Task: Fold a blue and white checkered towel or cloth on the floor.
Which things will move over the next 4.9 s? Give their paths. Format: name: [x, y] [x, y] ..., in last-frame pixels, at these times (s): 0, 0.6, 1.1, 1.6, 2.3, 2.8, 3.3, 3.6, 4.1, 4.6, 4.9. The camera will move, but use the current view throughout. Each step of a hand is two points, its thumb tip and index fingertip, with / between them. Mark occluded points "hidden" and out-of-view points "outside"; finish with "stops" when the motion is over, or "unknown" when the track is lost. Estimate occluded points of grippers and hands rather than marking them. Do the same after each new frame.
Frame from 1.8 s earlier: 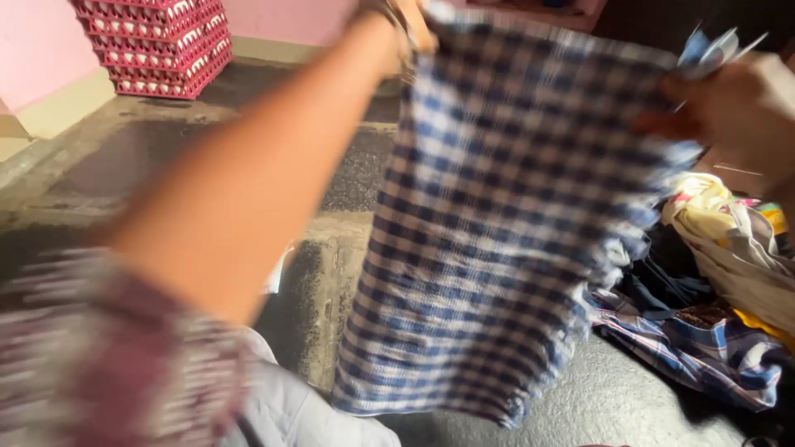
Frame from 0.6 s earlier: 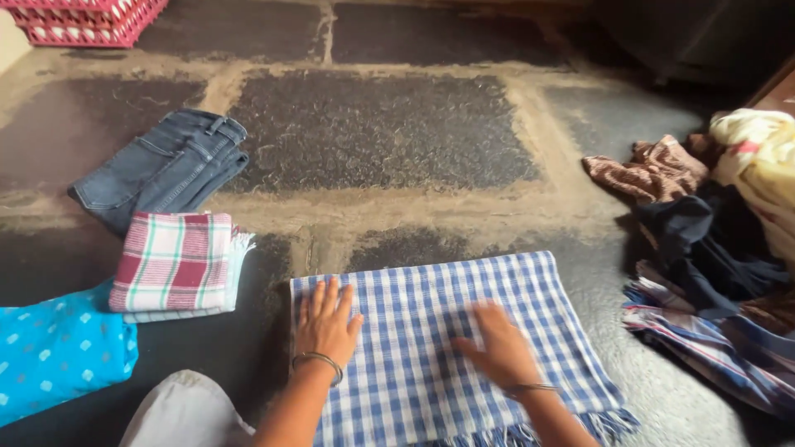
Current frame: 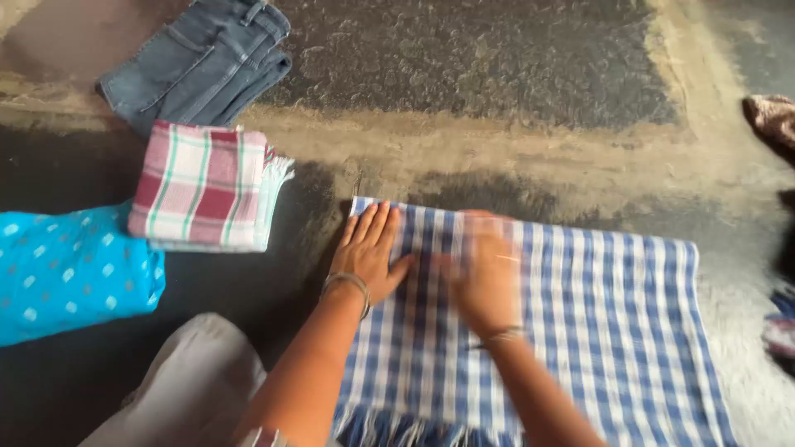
left hand: [408, 256]/[391, 210] [409, 262]/[390, 211] [410, 255]/[393, 205] [410, 251]/[395, 201] [404, 242]/[395, 197] [527, 309]/[504, 258] [423, 293]/[409, 252] [398, 295]/[397, 249] [403, 280]/[401, 235] stops
right hand: [444, 266]/[478, 228] [438, 245]/[466, 211] [549, 250]/[582, 221] [625, 263]/[668, 243] [562, 309]/[609, 283] [624, 335]/[680, 317] [628, 335]/[684, 316] [627, 331]/[683, 312] [462, 303]/[501, 262] [557, 322]/[591, 287] [591, 330]/[634, 300]

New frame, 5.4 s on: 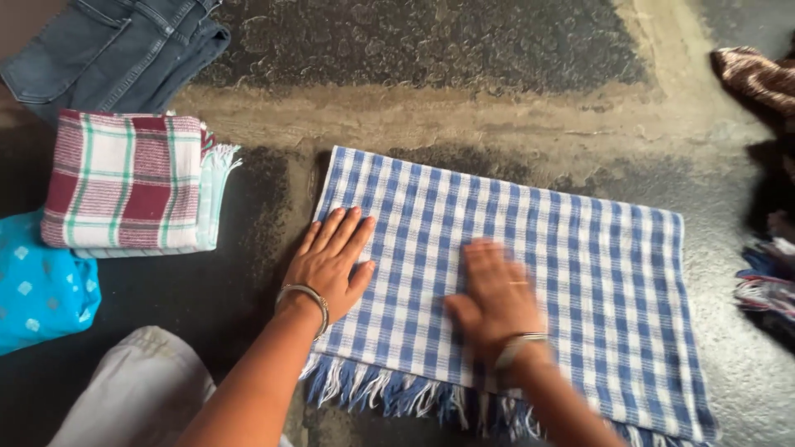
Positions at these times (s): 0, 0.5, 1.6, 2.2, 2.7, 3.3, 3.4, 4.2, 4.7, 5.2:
blue and white checkered towel: [507, 296] [507, 296] [507, 296] [507, 296] [507, 296] [507, 296] [507, 296] [559, 334] [572, 338] [575, 329]
left hand: [369, 263]/[368, 217] [369, 267]/[368, 218] [368, 264]/[362, 217] [365, 257]/[362, 210] [359, 259]/[358, 217] [312, 303]/[276, 269] [312, 302]/[277, 270] [557, 358]/[546, 319] outside/[547, 416] [460, 408]/[508, 376]
right hand: [450, 294]/[475, 244] [431, 265]/[453, 227] [390, 206]/[422, 168] [585, 220]/[627, 197] [648, 307]/[698, 292] [485, 422]/[499, 359] outside/[494, 377] [616, 385]/[556, 354] [577, 367]/[575, 357] [629, 392]/[634, 379]

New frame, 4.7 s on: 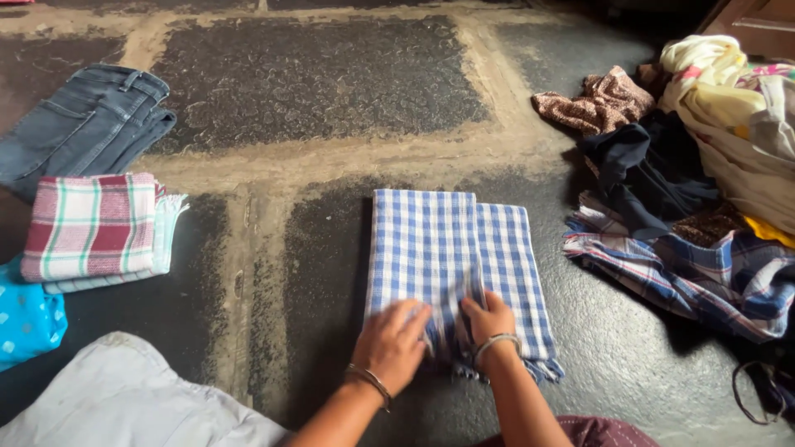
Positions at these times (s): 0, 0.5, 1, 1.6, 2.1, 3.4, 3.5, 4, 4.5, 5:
blue and white checkered towel: [457, 276] [464, 276] [468, 280] [462, 275] [464, 272] [404, 282] [404, 282] [405, 295] [399, 293] [394, 294]
left hand: [425, 341]/[433, 310] [383, 329]/[412, 299] [424, 348]/[420, 306] [432, 317]/[399, 279] [393, 265]/[412, 240] [352, 298]/[348, 259] [353, 299]/[348, 259] [320, 296]/[305, 279] [304, 320]/[295, 308] [333, 307]/[322, 274]
right hand: [464, 296]/[465, 292] [507, 313]/[512, 307] [515, 328]/[528, 319] [477, 309]/[489, 286] [428, 332]/[434, 303] [368, 309]/[387, 269] [393, 304]/[415, 267] [484, 330]/[499, 308] [476, 341]/[487, 325] [472, 323]/[490, 281]

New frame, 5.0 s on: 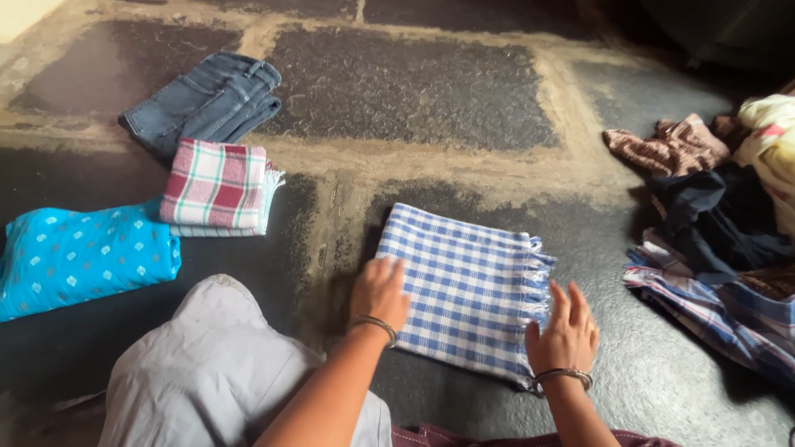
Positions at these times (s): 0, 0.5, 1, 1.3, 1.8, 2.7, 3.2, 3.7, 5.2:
blue and white checkered towel: [463, 292] [463, 292] [448, 276] [445, 329] [449, 325] [457, 328] [460, 323] [445, 320] [458, 316]
left hand: [400, 292]/[393, 261] [404, 375]/[416, 278] [359, 313]/[391, 285] [356, 328]/[354, 325] [375, 291]/[366, 282] [392, 297]/[376, 288] [385, 286]/[372, 286] [423, 328]/[421, 291] [401, 311]/[381, 302]
right hand: [526, 327]/[549, 290] [465, 369]/[462, 304] [510, 345]/[502, 323] [524, 357]/[517, 355] [529, 317]/[532, 321] [523, 329]/[539, 331] [525, 324]/[553, 323] [445, 329]/[457, 298] [477, 367]/[485, 327]

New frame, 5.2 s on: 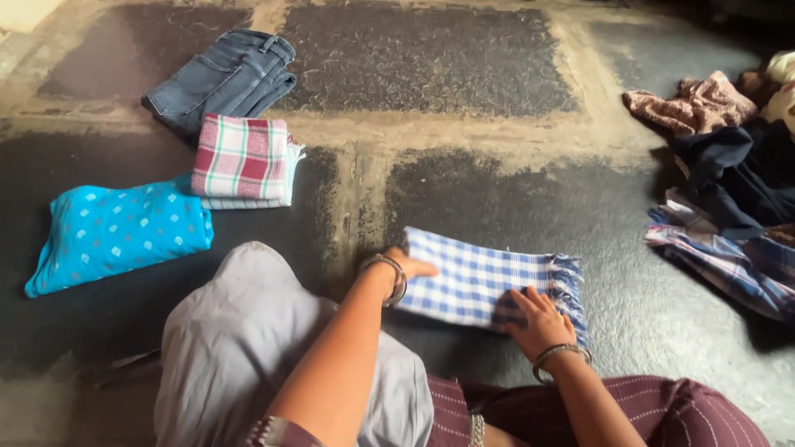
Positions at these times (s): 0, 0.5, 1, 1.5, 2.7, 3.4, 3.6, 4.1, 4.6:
blue and white checkered towel: [487, 283] [504, 158] [471, 276] [471, 276] [486, 262] [476, 270] stops
left hand: [434, 277]/[412, 271] [490, 196]/[497, 185] [451, 278]/[460, 279] [435, 284]/[455, 274] [460, 274]/[456, 265] [453, 264]/[430, 274] [452, 263]/[430, 277] [470, 250]/[463, 227] [481, 264]/[476, 233]
right hand: [509, 329]/[515, 291] [536, 300]/[542, 284] [533, 302]/[534, 290] [516, 293]/[483, 269] [521, 295]/[514, 293] [523, 283]/[521, 289] [498, 254]/[491, 241] [444, 284]/[452, 249] [444, 278]/[454, 243]

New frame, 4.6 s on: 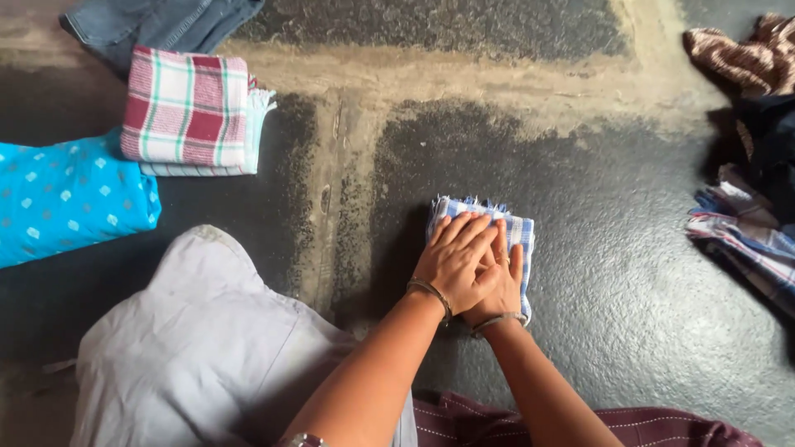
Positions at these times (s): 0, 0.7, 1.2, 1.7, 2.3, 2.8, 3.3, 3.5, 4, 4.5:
blue and white checkered towel: [481, 258] [481, 258] [481, 258] [481, 258] [481, 258] [491, 260] [481, 270] [395, 149] [216, 98] [195, 86]
left hand: [495, 268]/[492, 226] [502, 251]/[476, 204] [498, 248]/[488, 212] [498, 238]/[479, 195] [497, 217]/[479, 188] [478, 254]/[444, 204] [442, 242]/[418, 256] [345, 132]/[320, 153] [178, 87]/[151, 89] [173, 88]/[179, 61]
right hand: [446, 277]/[462, 233] [473, 252]/[491, 217] [498, 249]/[519, 222] [506, 254]/[527, 228] [468, 274]/[501, 241] [460, 304]/[505, 256] [499, 276]/[500, 278] [405, 177]/[409, 174] [226, 119]/[259, 105] [175, 106]/[172, 57]

